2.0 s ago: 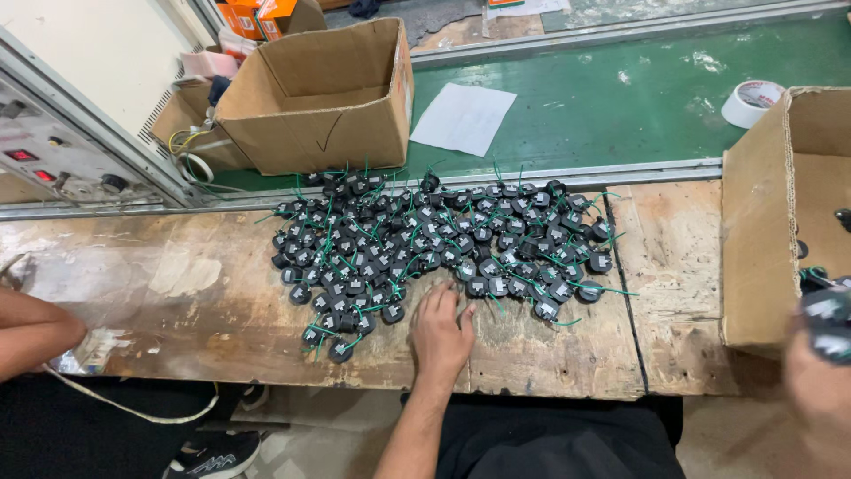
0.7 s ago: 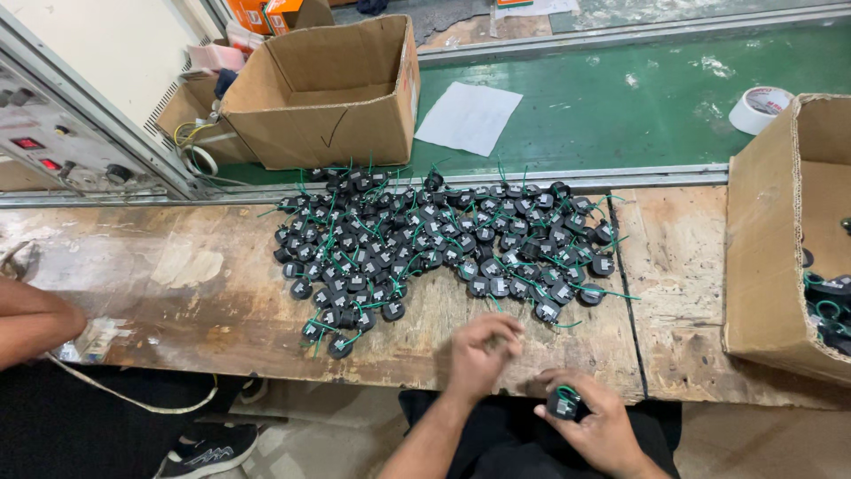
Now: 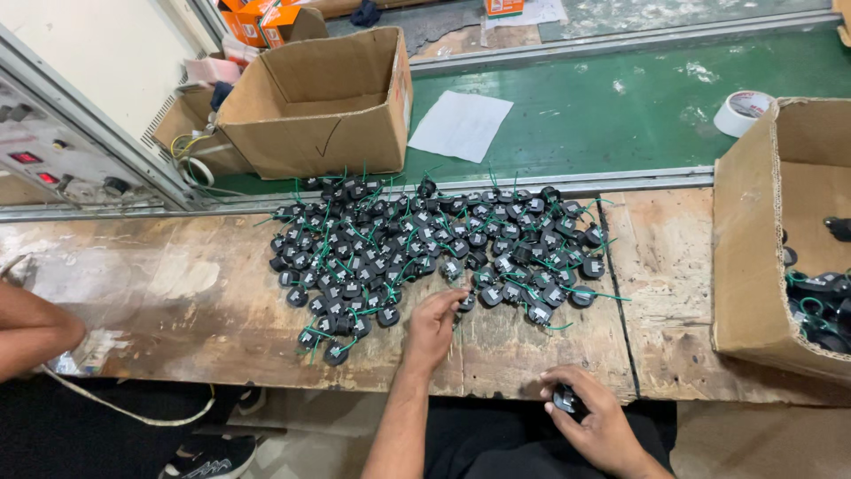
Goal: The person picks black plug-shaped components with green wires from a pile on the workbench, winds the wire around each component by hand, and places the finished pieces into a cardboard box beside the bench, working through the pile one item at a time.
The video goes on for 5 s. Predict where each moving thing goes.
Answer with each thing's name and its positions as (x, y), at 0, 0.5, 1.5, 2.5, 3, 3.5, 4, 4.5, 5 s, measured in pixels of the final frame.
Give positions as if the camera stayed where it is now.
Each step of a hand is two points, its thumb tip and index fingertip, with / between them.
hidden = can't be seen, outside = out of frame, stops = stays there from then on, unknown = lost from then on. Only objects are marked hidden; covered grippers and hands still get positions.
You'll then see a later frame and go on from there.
black component with green wire: (464, 302) (461, 311) (461, 311) (505, 378) (530, 415) hidden hidden hidden hidden
black component with green wire: (387, 317) (387, 317) (387, 317) (387, 317) (387, 317) (407, 331) (425, 344) (530, 393) (536, 407)
left hand: (458, 303)/(466, 289) (445, 366)/(452, 354) (543, 400)/(533, 388) (503, 346)/(498, 338) (538, 408)/(516, 391) (419, 332)/(390, 309) (438, 338)/(423, 328) (526, 379)/(530, 372) (539, 397)/(514, 392)
right hand: (549, 408)/(545, 379) (548, 404)/(544, 378) (537, 414)/(536, 381) (533, 418)/(534, 355) (526, 440)/(525, 404) (781, 313)/(803, 300) (564, 395)/(563, 378) (521, 415)/(514, 371) (526, 418)/(525, 386)

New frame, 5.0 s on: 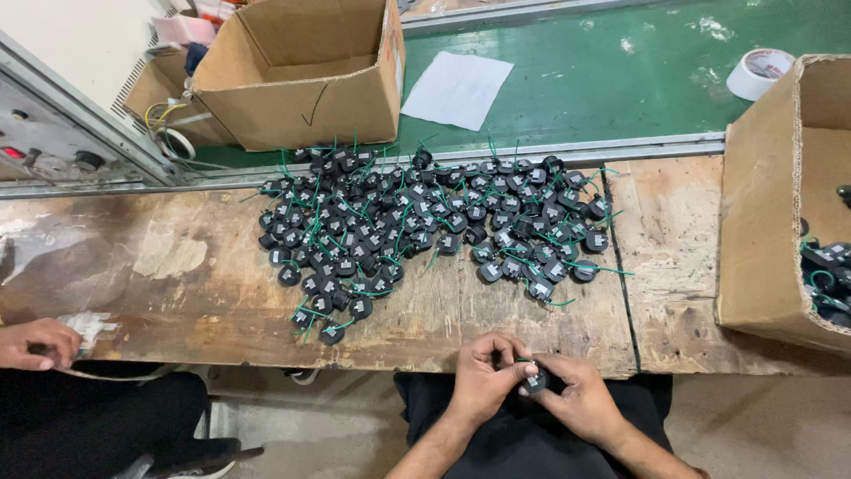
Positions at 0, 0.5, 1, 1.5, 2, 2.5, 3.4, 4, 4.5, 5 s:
black component with green wire: (391, 271) (457, 311) (525, 352) (538, 370) (535, 371) (554, 378) hidden hidden hidden hidden
black component with green wire: hidden hidden hidden hidden hidden hidden (405, 292) (472, 336) (539, 380) (567, 386)
left hand: (537, 371)/(513, 366) (440, 266)/(426, 252) (510, 328)/(508, 323) (523, 348)/(521, 331) (539, 370)/(525, 358) (393, 289)/(383, 279) (531, 383)/(513, 373) (433, 301)/(428, 287) (538, 368)/(532, 359) (437, 311)/(434, 312)
right hand: (524, 389)/(523, 359) (782, 289)/(792, 264) (523, 375)/(521, 319) (533, 383)/(530, 357) (538, 381)/(538, 354) (536, 385)/(537, 361) (528, 404)/(521, 371) (536, 382)/(521, 349) (532, 401)/(530, 369) (535, 406)/(548, 384)

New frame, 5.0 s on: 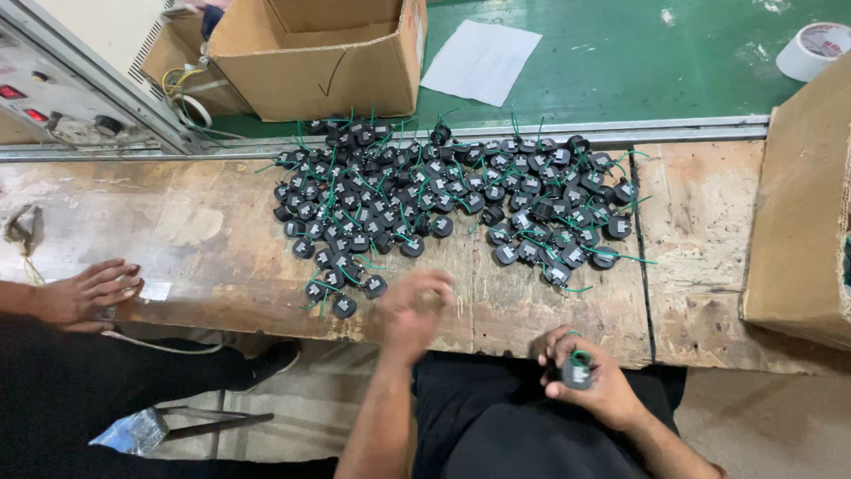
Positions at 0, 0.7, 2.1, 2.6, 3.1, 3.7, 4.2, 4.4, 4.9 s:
black component with green wire: (577, 373) (557, 367) (583, 345) (589, 363) (606, 349) (596, 360) hidden hidden hidden
black component with green wire: (412, 246) (531, 354) (555, 317) (566, 344) (588, 325) (590, 331) hidden hidden hidden
black component with green wire: hidden (450, 261) (450, 261) (450, 261) (450, 261) (450, 261) (441, 270) (439, 273) (555, 356)
black component with green wire: hidden hidden (520, 342) (537, 359) (557, 336) (556, 324) hidden hidden hidden
black component with green wire: hidden hidden (409, 238) (409, 238) (417, 233) (543, 341) hidden hidden hidden
left hand: (450, 291)/(446, 292) (522, 335)/(533, 331) (515, 303)/(518, 297) (545, 347)/(523, 340) (424, 241)/(423, 232) (539, 345)/(522, 336) (460, 284)/(473, 261) (449, 276)/(443, 266) (547, 346)/(554, 341)
right hand: (543, 389)/(558, 369) (520, 375)/(529, 347) (560, 349)/(549, 310) (551, 364)/(551, 335) (579, 345)/(573, 308) (552, 360)/(572, 320) (787, 323)/outside (774, 308)/(840, 274) (544, 385)/(547, 331)

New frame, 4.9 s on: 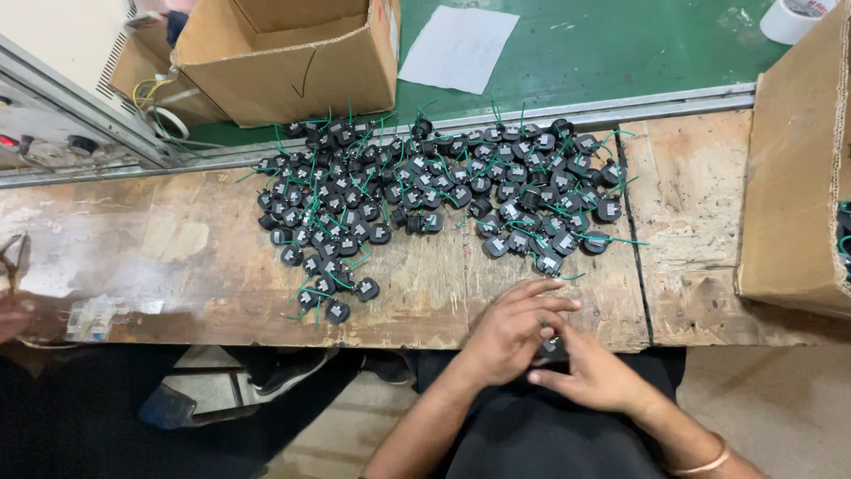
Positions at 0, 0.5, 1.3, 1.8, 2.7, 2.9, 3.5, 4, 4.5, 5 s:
black component with green wire: (431, 222) (431, 222) (493, 319) (542, 361) (564, 344) (568, 345) (565, 345) hidden hidden hidden
black component with green wire: hidden hidden hidden hidden hidden hidden (426, 244) (567, 333) (558, 353) (566, 364)
left hand: (544, 335)/(551, 330) (544, 362)/(527, 341) (491, 296)/(493, 294) (541, 349)/(522, 333) (424, 225)/(428, 211) (426, 228)/(423, 203) (434, 251)/(418, 234) (541, 341)/(543, 331) (546, 359)/(540, 350) (417, 320)/(397, 313)
right hand: (546, 372)/(546, 318) (531, 375)/(532, 355) (532, 366)/(535, 309) (529, 371)/(537, 341) (541, 349)/(534, 332) (543, 350)/(537, 339) (540, 354)/(536, 342) (559, 347)/(542, 318) (543, 373)/(538, 338) (538, 386)/(547, 365)

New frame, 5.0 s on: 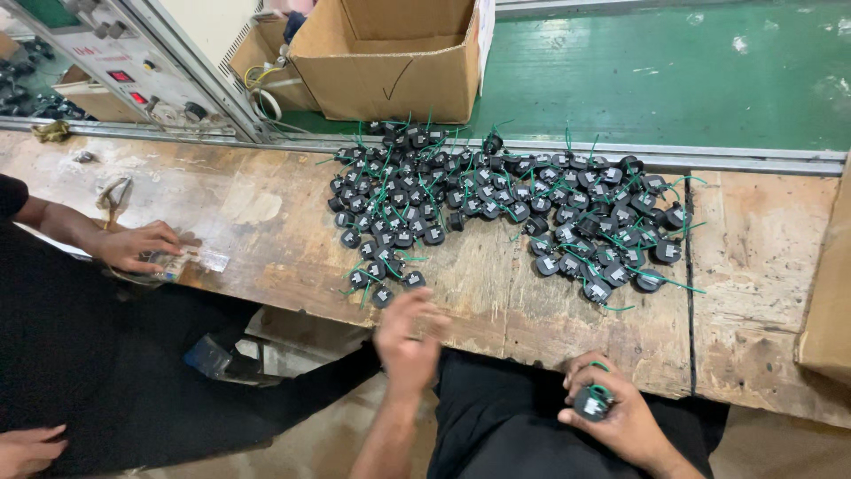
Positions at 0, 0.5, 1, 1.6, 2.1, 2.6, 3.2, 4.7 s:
black component with green wire: (593, 402) (590, 399) (598, 409) (589, 417) (583, 396) (579, 410) (638, 387) hidden
black component with green wire: hidden hidden hidden (482, 297) (560, 373) (553, 395) (616, 360) hidden
black component with green wire: hidden hidden hidden (492, 267) (492, 267) (492, 267) (492, 267) (538, 350)
left hand: (452, 323)/(435, 313) (459, 273)/(432, 243) (537, 291)/(521, 256) (466, 302)/(467, 287) (557, 353)/(552, 341) (557, 393)/(541, 375) (509, 303)/(511, 298) (533, 332)/(530, 324)
right hand: (560, 417)/(573, 398) (554, 413)/(573, 400) (560, 419)/(582, 407) (551, 429)/(571, 415) (547, 398)/(553, 357) (549, 410)/(552, 381) (603, 377)/(598, 345) (783, 362)/(841, 345)

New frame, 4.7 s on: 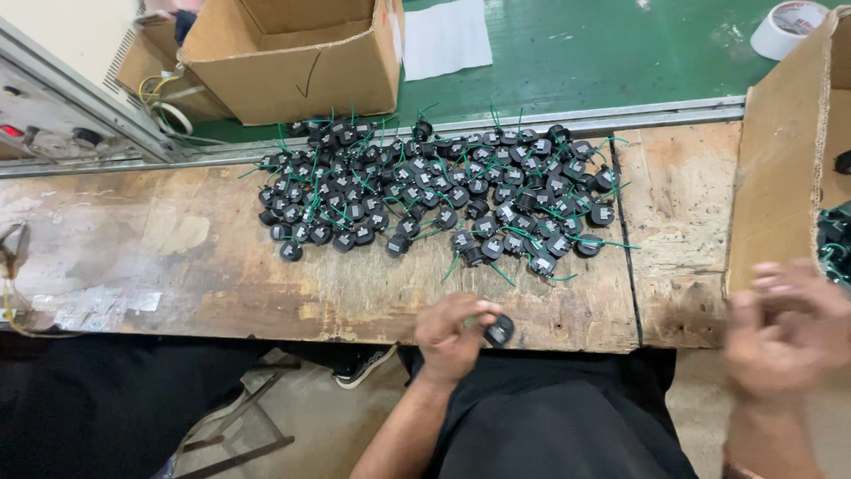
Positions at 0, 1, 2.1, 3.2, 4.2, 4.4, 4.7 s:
black component with green wire: (497, 330) (548, 353) hidden hidden hidden hidden hidden
black component with green wire: (398, 245) hidden (539, 358) hidden hidden hidden hidden
black component with green wire: (408, 228) (408, 227) (435, 242) (536, 358) hidden hidden hidden
left hand: (490, 313)/(486, 306) (425, 242)/(421, 230) (478, 289)/(461, 286) (524, 346)/(509, 329) (402, 234)/(395, 223) (398, 241)/(395, 225) (396, 241)/(398, 223)
right hand: (714, 299)/(759, 275) (532, 366)/(535, 337) (525, 377)/(530, 344) (525, 380)/(527, 347) (767, 259)/(794, 251) (760, 264)/(777, 259) (587, 350)/(591, 343)

